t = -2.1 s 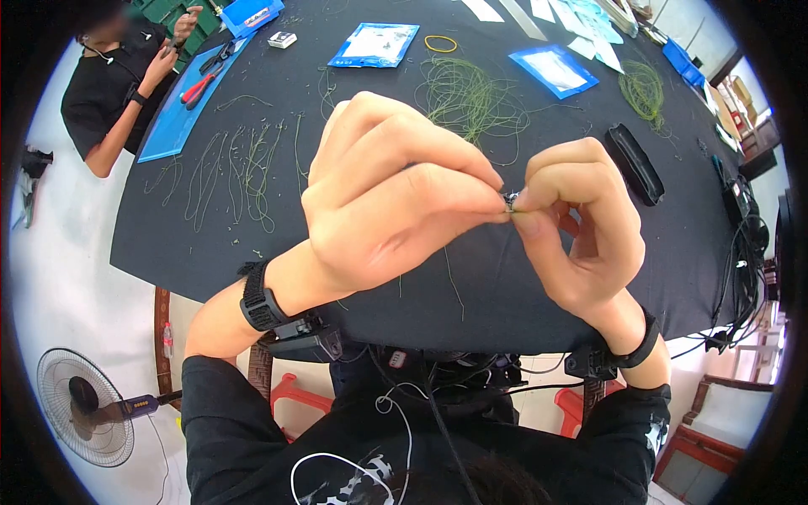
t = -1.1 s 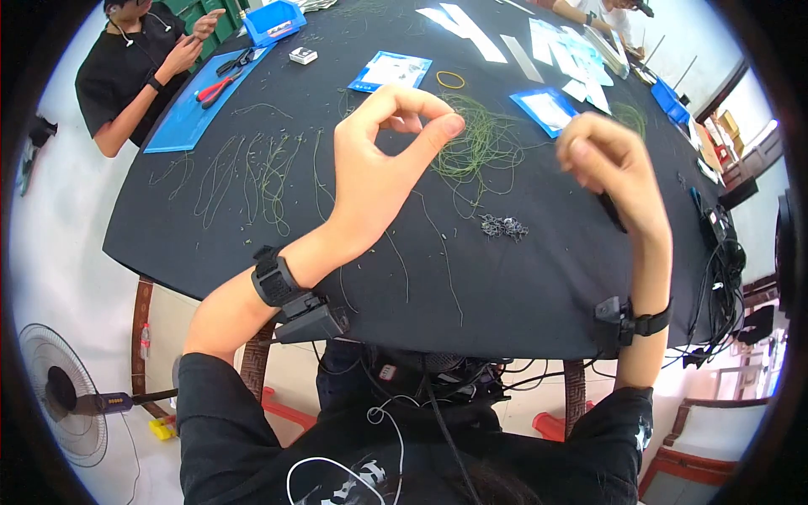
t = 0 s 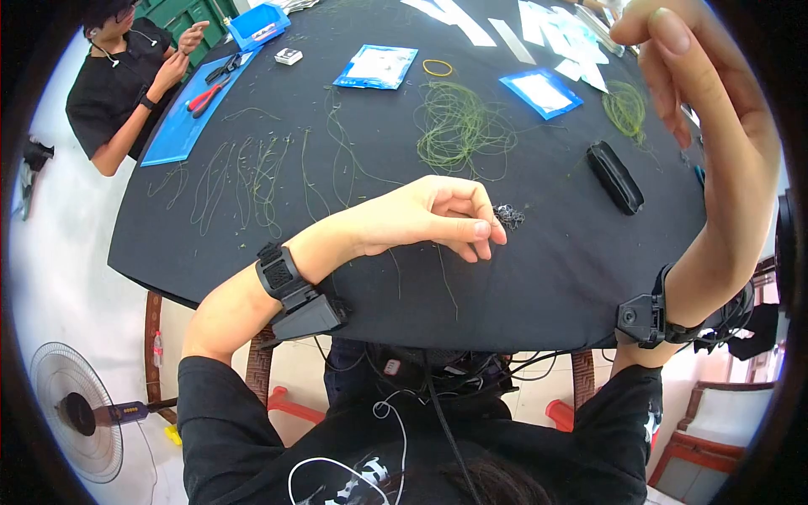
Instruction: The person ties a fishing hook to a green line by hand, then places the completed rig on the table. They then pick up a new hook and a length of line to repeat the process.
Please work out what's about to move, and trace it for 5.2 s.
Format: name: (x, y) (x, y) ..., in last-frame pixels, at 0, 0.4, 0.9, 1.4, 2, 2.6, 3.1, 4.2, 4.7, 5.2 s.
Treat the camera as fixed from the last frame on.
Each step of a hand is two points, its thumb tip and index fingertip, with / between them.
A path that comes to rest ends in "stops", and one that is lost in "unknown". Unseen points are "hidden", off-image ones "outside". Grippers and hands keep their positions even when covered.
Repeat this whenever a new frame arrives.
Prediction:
green fishing line rig: (555, 133) (556, 139) (526, 131) (468, 142) (488, 158) (510, 153) (506, 151) (478, 144) (453, 117) (459, 115)
small metal swivel hook: hidden hidden hidden hidden hidden (503, 165) hidden (475, 144) (450, 113) (458, 115)
left hand: (492, 231)/(486, 233) (488, 251)/(503, 225) (480, 237)/(513, 167) (463, 162)/(481, 180) (414, 102)/(407, 162) (406, 92)/(387, 156) (446, 114)/(421, 141) (451, 152)/(452, 135) (432, 123)/(428, 109) (440, 124)/(433, 112)
right hand: (460, 33)/(469, 52) (447, 51)/(459, 74) (564, 67)/(556, 87) (483, 120)/(489, 129) (540, 191)/(562, 190) (592, 148)/(609, 167) (581, 170)/(573, 145) (500, 161)/(498, 144) (473, 128)/(484, 130) (467, 118)/(481, 121)

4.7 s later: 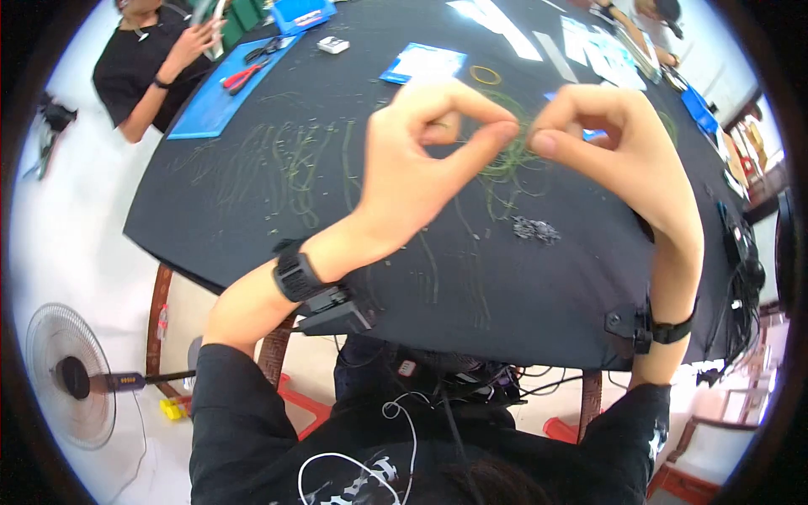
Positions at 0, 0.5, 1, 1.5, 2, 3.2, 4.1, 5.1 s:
green fishing line rig: (524, 134) (531, 133) (529, 137) (525, 137) (602, 157) (501, 128) (457, 184) (443, 187)
small metal swivel hook: (521, 130) (530, 134) (529, 136) (525, 137) hidden hidden (485, 256) (466, 259)
left hand: (502, 136)/(500, 122) (512, 139)/(505, 125) (511, 143)/(508, 132) (515, 134)/(515, 138) (486, 101)/(529, 112) (482, 102)/(498, 85) (465, 103)/(468, 72) (469, 100)/(483, 98)
right hand: (543, 148)/(551, 152) (540, 138)/(550, 143) (540, 145)/(547, 144) (547, 139)/(541, 127) (737, 93)/(732, 79) (529, 146)/(524, 139) (461, 205)/(459, 206) unknown

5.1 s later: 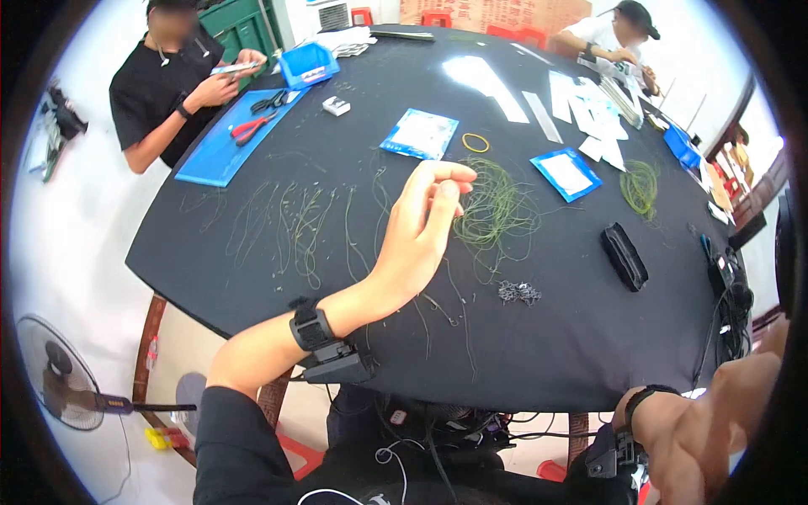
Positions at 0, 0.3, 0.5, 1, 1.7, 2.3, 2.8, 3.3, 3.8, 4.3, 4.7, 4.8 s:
green fishing line rig: (432, 259) (425, 262) (426, 260) (468, 195) (452, 216) (459, 216) (442, 230) (486, 223) stops
left hand: (455, 184)/(469, 178) (441, 176)/(452, 160) (438, 172)/(447, 154) (457, 176)/(457, 162) (460, 181)/(462, 175) (464, 187)/(467, 163) (474, 197)/(472, 146) (468, 204)/(485, 210) (479, 228)/(485, 209) (483, 229)/(484, 209) (481, 226)/(484, 219) (482, 226)/(483, 219)

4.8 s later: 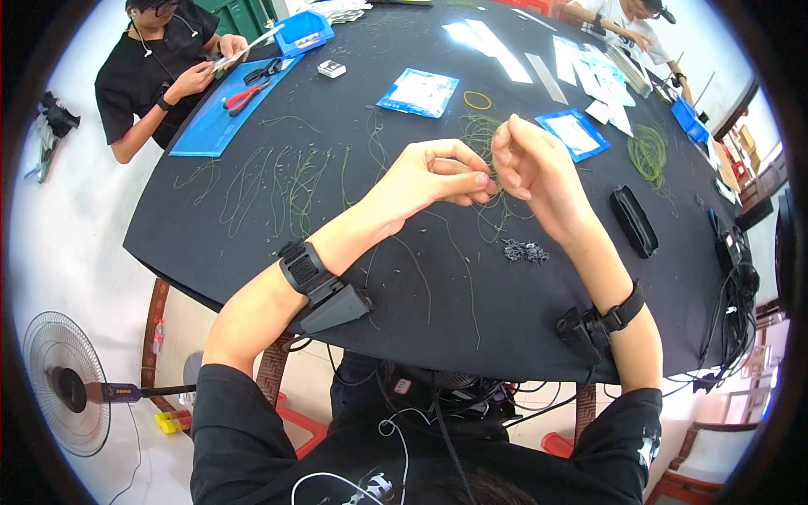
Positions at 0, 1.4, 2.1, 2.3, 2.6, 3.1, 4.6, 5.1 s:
green fishing line rig: (495, 174) (223, 190) (236, 184) stops
short green line piece: (187, 177) (187, 177) (187, 177) (187, 177) (187, 177) (191, 174) (155, 193) hidden
left hand: (486, 179)/(487, 174) (229, 144)/(225, 145) (207, 136)/(202, 134) (190, 147)/(185, 148) (188, 168)/(188, 162) (196, 164)/(195, 159) (127, 188)/(125, 194) (194, 131)/(194, 129)
right hand: (518, 119)/(500, 148) (474, 165)/(460, 175) (474, 164)/(461, 171) (473, 164)/(460, 172) stops

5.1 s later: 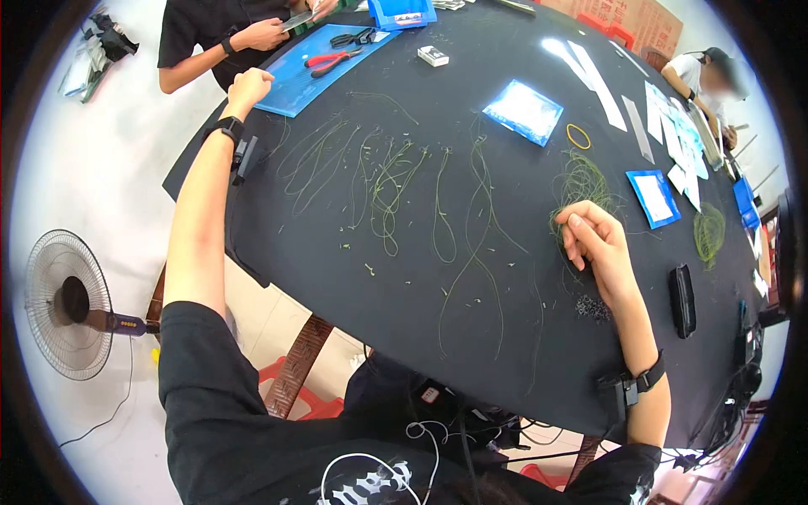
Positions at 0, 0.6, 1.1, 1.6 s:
left hand: (267, 82)/(268, 80) (269, 114)/(259, 114) (293, 94)/(283, 94) (290, 102)/(281, 96)
right hand: (574, 216)/(560, 222) (591, 207)/(577, 207) stops

